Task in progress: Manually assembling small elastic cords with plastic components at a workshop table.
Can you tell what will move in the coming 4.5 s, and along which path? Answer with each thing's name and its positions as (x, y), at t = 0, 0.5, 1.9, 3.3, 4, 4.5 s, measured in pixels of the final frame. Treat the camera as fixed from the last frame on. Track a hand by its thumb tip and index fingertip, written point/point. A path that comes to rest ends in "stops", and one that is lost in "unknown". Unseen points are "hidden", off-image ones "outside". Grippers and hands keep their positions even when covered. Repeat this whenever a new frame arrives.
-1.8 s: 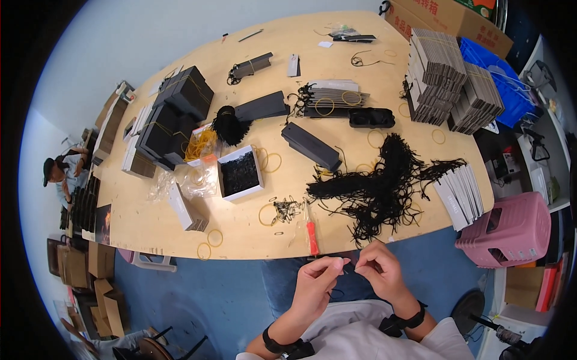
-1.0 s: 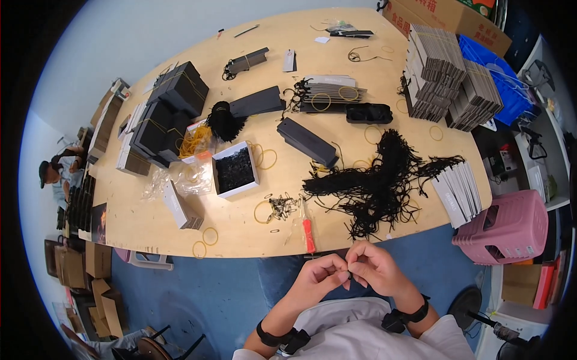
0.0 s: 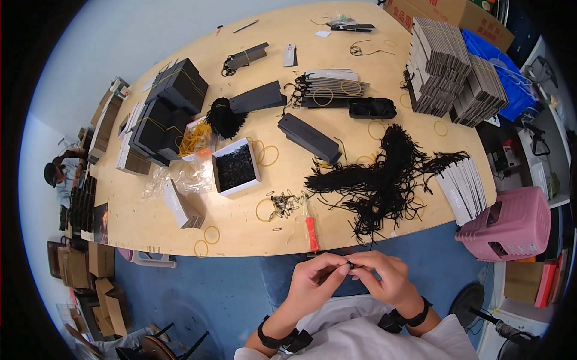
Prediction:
black elastic cord: (349, 265) (348, 259) (355, 261) (352, 270) (343, 281) (351, 267)
left hand: (345, 270)/(349, 265) (341, 261)/(342, 257) (349, 261)/(349, 261) (351, 274)/(350, 274) (321, 283)/(325, 278) (314, 275)/(315, 267)
right hand: (354, 269)/(355, 259) (354, 260)/(356, 255) (363, 264)/(361, 259) (351, 279)/(354, 267) (368, 281)/(364, 280) (384, 262)/(382, 260)

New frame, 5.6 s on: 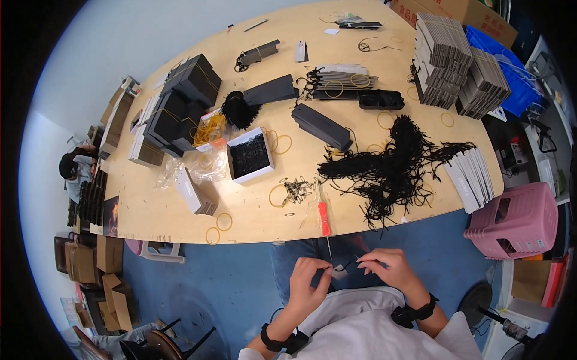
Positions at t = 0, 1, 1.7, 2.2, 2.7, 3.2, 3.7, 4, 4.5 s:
black elastic cord: (343, 266) hidden (328, 259) (345, 271) (350, 286) (351, 286) (341, 273) (349, 283) (362, 289)
single light gray hang tag: (339, 274) hidden (318, 249) (335, 265) (350, 281) (346, 283) (331, 270) stops
left hand: (330, 270)/(328, 268) (317, 241)/(311, 237) (319, 256)/(313, 253) (323, 271)/(327, 258) (349, 286)/(354, 271) (349, 283)/(355, 269) (329, 275)/(329, 270) stops
right hand: (364, 263)/(361, 259) (327, 257)/(318, 250) (331, 266)/(333, 264) (349, 274)/(348, 269) (365, 287)/(361, 285) (364, 285)/(361, 282) (350, 278)/(348, 273) (373, 297)/(373, 294) (393, 304)/(392, 307)

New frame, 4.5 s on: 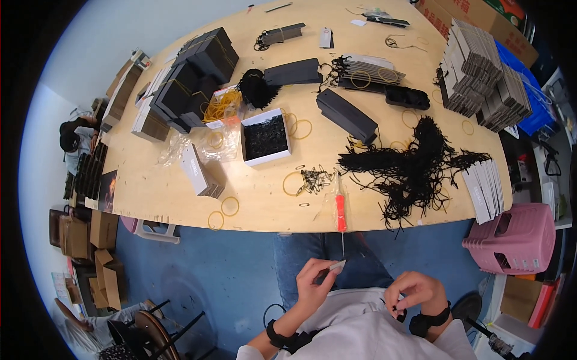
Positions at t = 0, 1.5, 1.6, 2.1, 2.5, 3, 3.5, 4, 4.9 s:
black elastic cord: (370, 289) (355, 260) (354, 260) (352, 262) (352, 264) (355, 257) (343, 269) (372, 242) (378, 244)
single light gray hang tag: (336, 266) (346, 257) (346, 257) (345, 258) (344, 257) (345, 252) (345, 247) stops
left hand: (333, 268)/(334, 262) (343, 261)/(343, 252) (343, 261)/(343, 253) (340, 261)/(340, 250) (340, 259)/(340, 252) (339, 254)/(340, 249) (327, 264)/(334, 255) (336, 255)/(337, 248) (333, 245)/(334, 241)
right hand: (401, 308)/(399, 310) (358, 271)/(360, 266) (358, 272)/(359, 267) (357, 274)/(359, 271) (356, 272)/(359, 269) (359, 266)/(361, 263) (358, 271)/(359, 269) (397, 241)/(399, 240) (406, 244)/(407, 243)

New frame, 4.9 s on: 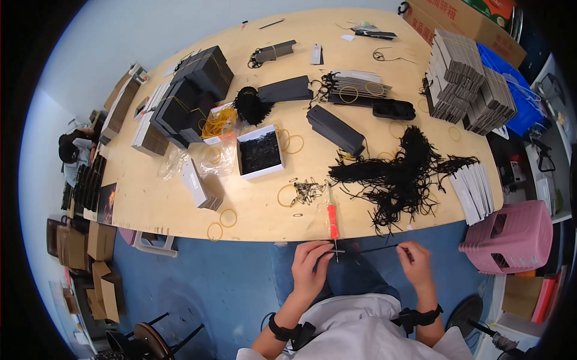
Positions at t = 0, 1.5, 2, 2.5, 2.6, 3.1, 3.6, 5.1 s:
black elastic cord: (370, 250) (346, 275) (347, 278) (303, 234) (317, 232) (347, 193) (296, 201) hidden
single light gray hang tag: (335, 252) (342, 270) (355, 283) (366, 267) (378, 259) (454, 206) (456, 193) hidden
stack of small white tags: (194, 183) (194, 183) (194, 183) (194, 183) (194, 183) (194, 183) (194, 183) (173, 171)
left hand: (327, 252)/(327, 248) (343, 289)/(344, 285) (339, 269)/(338, 257) (284, 216)/(280, 214) (295, 214)/(290, 210) (332, 195)/(333, 190) (287, 216)/(286, 207) (184, 194)/(168, 184)
right hand: (398, 249)/(399, 248) (349, 279)/(355, 278) (356, 280)/(338, 284) (374, 283)/(367, 261) (389, 276)/(388, 250) (457, 219)/(464, 209) (456, 202)/(463, 191) (352, 142)/(361, 121)

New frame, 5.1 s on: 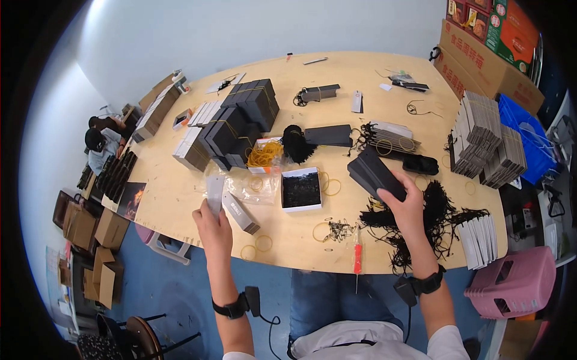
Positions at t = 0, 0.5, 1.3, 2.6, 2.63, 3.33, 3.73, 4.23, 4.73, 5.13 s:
stack of small white tags: (215, 192) (315, 284) (334, 300) (340, 293) (340, 293) (322, 293) (339, 298) (327, 290) (333, 301) (338, 298)
stack of long black tags: (377, 176) (385, 277) (376, 288) (381, 292) (381, 292) (372, 291) (377, 278) (375, 291) (378, 291) (378, 288)
left hand: (223, 215)/(208, 202) (319, 297)/(311, 283) (334, 307)/(326, 299) (338, 300)/(330, 293) (337, 299)/(330, 292) (327, 297)/(319, 293) (337, 304)/(330, 298) (333, 296)/(326, 290) (334, 305)/(328, 300) (336, 304)/(331, 299)
right hand: (382, 192)/(391, 175) (383, 292)/(391, 278) (376, 293)/(388, 287) (379, 301)/(390, 291) (378, 302)/(389, 292) (373, 295)/(385, 288) (378, 284)/(390, 278) (372, 302)/(383, 293) (377, 298)/(391, 291) (375, 295)/(388, 288)

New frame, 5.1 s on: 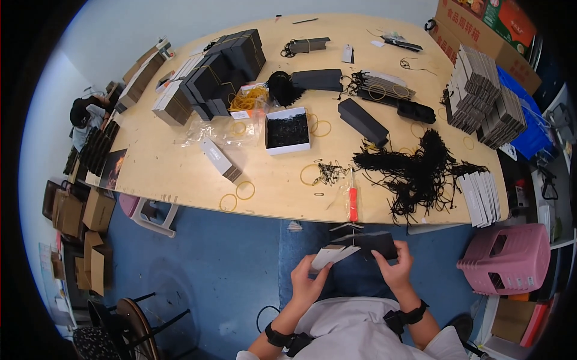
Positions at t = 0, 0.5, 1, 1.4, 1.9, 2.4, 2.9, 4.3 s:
stack of small white tags: (331, 256) (329, 255) (326, 251) (328, 248) (317, 249) (330, 258) (331, 254) (335, 253)
stack of long black tags: (375, 245) (378, 238) (389, 239) (383, 248) (373, 248) (372, 240) (382, 249) (389, 247)
left hand: (329, 264)/(323, 258) (331, 263)/(325, 257) (329, 259)/(322, 254) (333, 258)/(324, 254) (322, 260)/(314, 248) (328, 266)/(322, 258) (332, 262)/(327, 256) (336, 261)/(329, 255)
right hand: (372, 253)/(387, 246) (383, 241)/(396, 237) (385, 242)/(398, 238) (378, 252)/(393, 245) (372, 255)/(383, 247) (371, 247)/(380, 243) (381, 255)/(391, 251) (385, 247)/(394, 240)

